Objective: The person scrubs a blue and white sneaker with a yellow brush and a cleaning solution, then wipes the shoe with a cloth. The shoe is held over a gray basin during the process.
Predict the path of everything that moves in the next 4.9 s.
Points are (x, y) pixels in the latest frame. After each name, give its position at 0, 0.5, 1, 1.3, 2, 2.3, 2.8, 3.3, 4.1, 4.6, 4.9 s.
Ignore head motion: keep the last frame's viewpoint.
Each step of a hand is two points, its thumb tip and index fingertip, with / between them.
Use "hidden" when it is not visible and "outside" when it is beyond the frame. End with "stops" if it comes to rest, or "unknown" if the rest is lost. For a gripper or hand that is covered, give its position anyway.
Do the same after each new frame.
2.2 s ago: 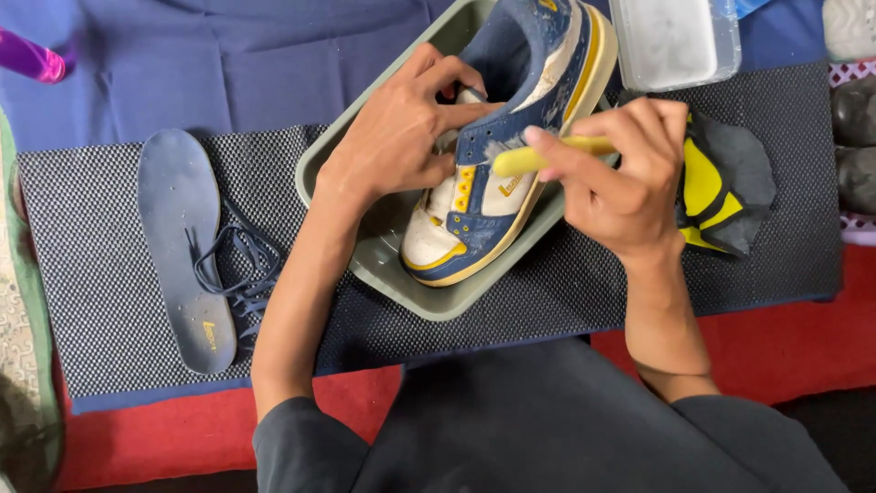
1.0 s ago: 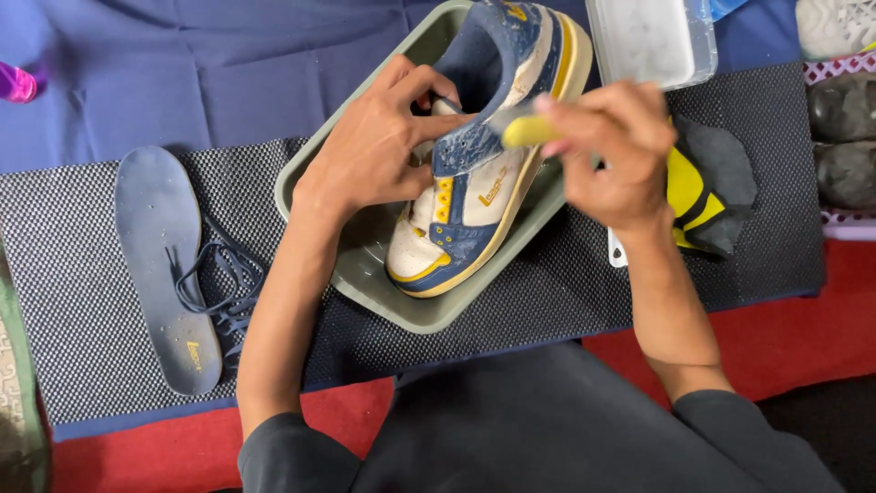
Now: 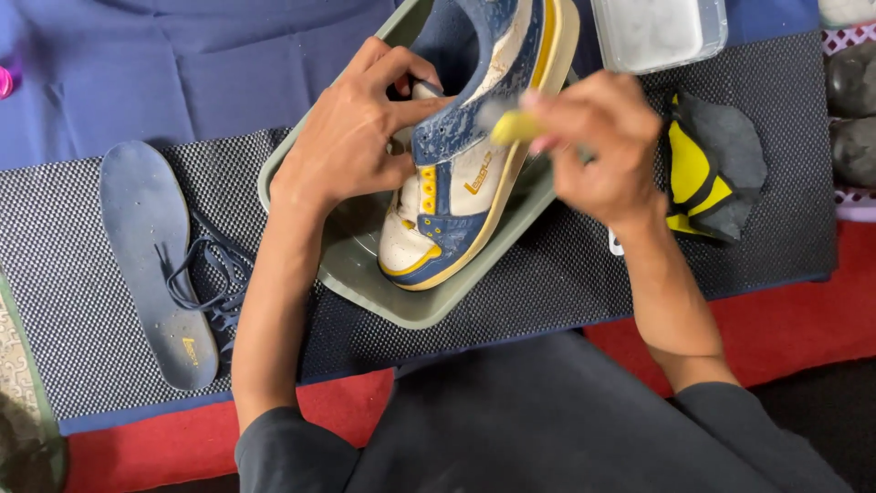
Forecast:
yellow brush: (547, 126) (570, 116) (575, 107) (563, 150) (570, 103) (586, 75) (598, 47) (601, 18) (577, 88) (547, 131) (555, 114)
right hand: (555, 107)/(538, 90) (560, 112)/(565, 91) (563, 108)/(563, 87) (552, 141)/(556, 125) (557, 90)/(567, 76) (574, 68)/(577, 41) (588, 40)/(585, 20) (573, 3)/(628, 32) (552, 94)/(563, 75) (525, 131)/(542, 117) (533, 120)/(531, 89)

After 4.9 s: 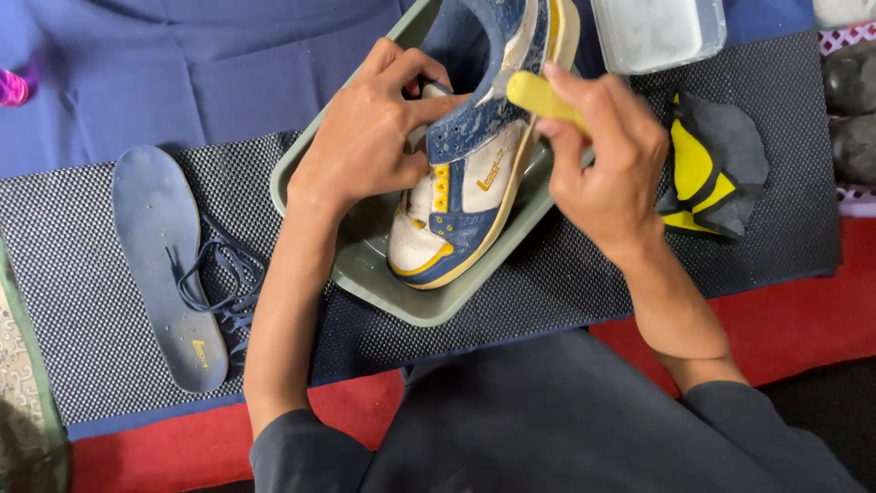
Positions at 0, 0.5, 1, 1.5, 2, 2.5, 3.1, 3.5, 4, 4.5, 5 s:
yellow brush: (564, 110) (556, 120) (535, 113) (547, 146) (536, 165) (555, 144) (599, 113) (571, 139) (564, 142) (565, 137) (551, 142)
left hand: (416, 142)/(474, 96) (422, 142)/(475, 100) (423, 139)/(460, 111) (433, 131)/(467, 114) (429, 136)/(460, 119) (425, 141)/(458, 118) (425, 140)/(457, 121) (425, 143)/(456, 118) (426, 139)/(453, 121) (424, 139)/(450, 119) (433, 143)/(465, 116)
right hand: (543, 116)/(541, 86) (538, 115)/(499, 108) (485, 117)/(452, 128) (529, 132)/(470, 158) (516, 147)/(475, 159) (524, 137)/(507, 137) (588, 106)/(550, 114) (574, 119)/(540, 129) (559, 127)/(537, 132) (551, 126)/(535, 126) (535, 134)/(515, 135)

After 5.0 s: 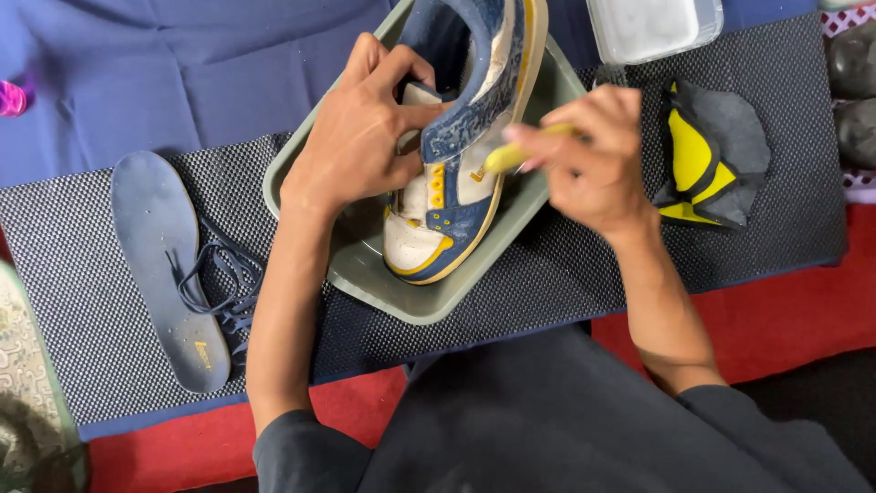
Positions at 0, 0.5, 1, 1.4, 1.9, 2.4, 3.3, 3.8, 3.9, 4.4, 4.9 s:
yellow brush: (542, 142) (562, 134) (582, 138) (602, 105) (606, 102) (577, 127) (555, 157) (535, 144) (548, 127) (506, 168) (483, 189)
left hand: (424, 146)/(455, 119) (430, 144)/(459, 121) (423, 142)/(459, 116) (423, 144)/(459, 114) (425, 143)/(462, 114) (431, 141)/(465, 118) (430, 140)/(467, 116) (434, 143)/(463, 118) (438, 147)/(466, 119) (434, 146)/(453, 129) (428, 141)/(476, 115)
right hand: (527, 135)/(506, 137) (558, 128)/(537, 117) (561, 132)/(551, 106) (582, 115)/(568, 85) (593, 103)/(585, 74) (557, 142)/(538, 117) (548, 143)/(521, 148) (517, 135)/(498, 139) (527, 124)/(509, 123) (505, 149)/(471, 153) (459, 179)/(441, 164)

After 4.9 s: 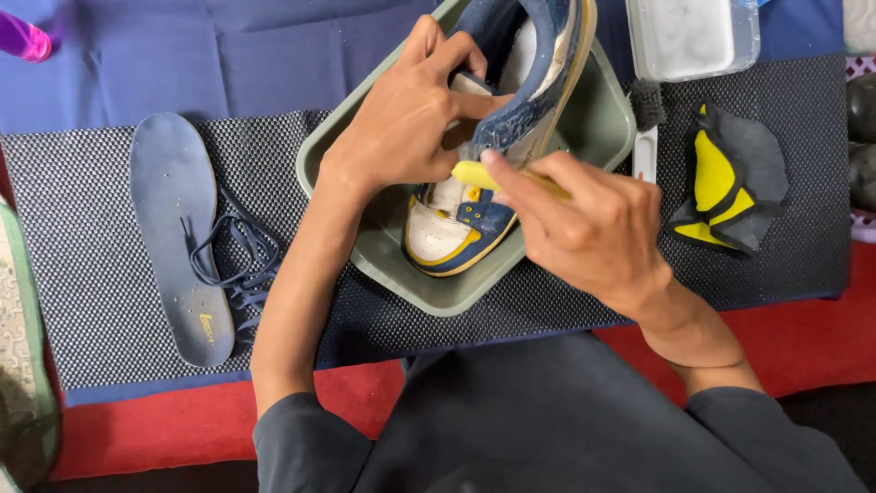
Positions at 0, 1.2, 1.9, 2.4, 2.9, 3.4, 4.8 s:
yellow brush: (527, 182) (578, 140) (572, 149) (556, 160) (550, 173) (576, 148) (592, 113)
left hand: (470, 129)/(523, 108) (488, 139)/(520, 110) (484, 136)/(519, 110) (481, 134)/(520, 111) (482, 138)/(519, 109) (480, 141)/(511, 112) (460, 118)/(504, 81)
right hand: (502, 170)/(489, 152) (553, 140)/(561, 101) (545, 149)/(527, 132) (533, 148)/(508, 150) (546, 150)/(514, 153) (566, 138)/(545, 138) (579, 113)/(572, 87)

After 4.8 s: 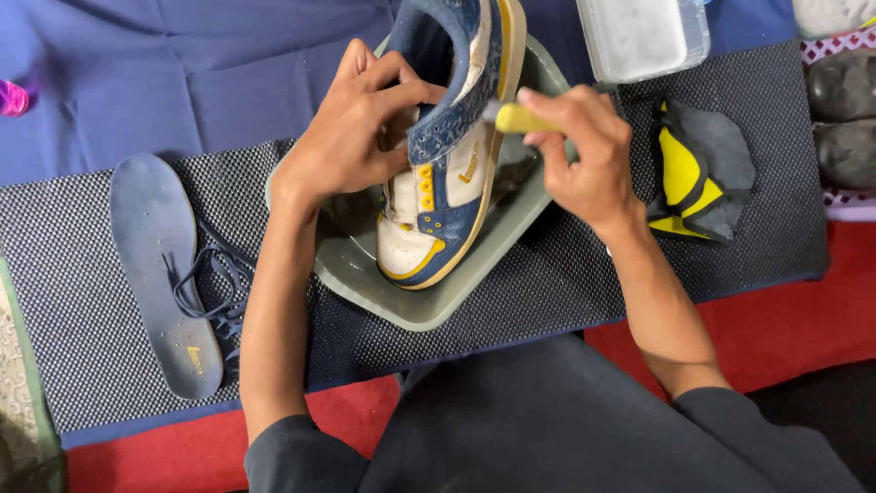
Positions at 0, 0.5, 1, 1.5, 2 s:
yellow brush: (547, 120) (529, 115) (530, 105) (542, 72) (619, 55)
right hand: (536, 121)/(523, 99) (508, 114)/(504, 91) (514, 108)/(496, 84) (525, 91)/(500, 55) (603, 69)/(604, 19)

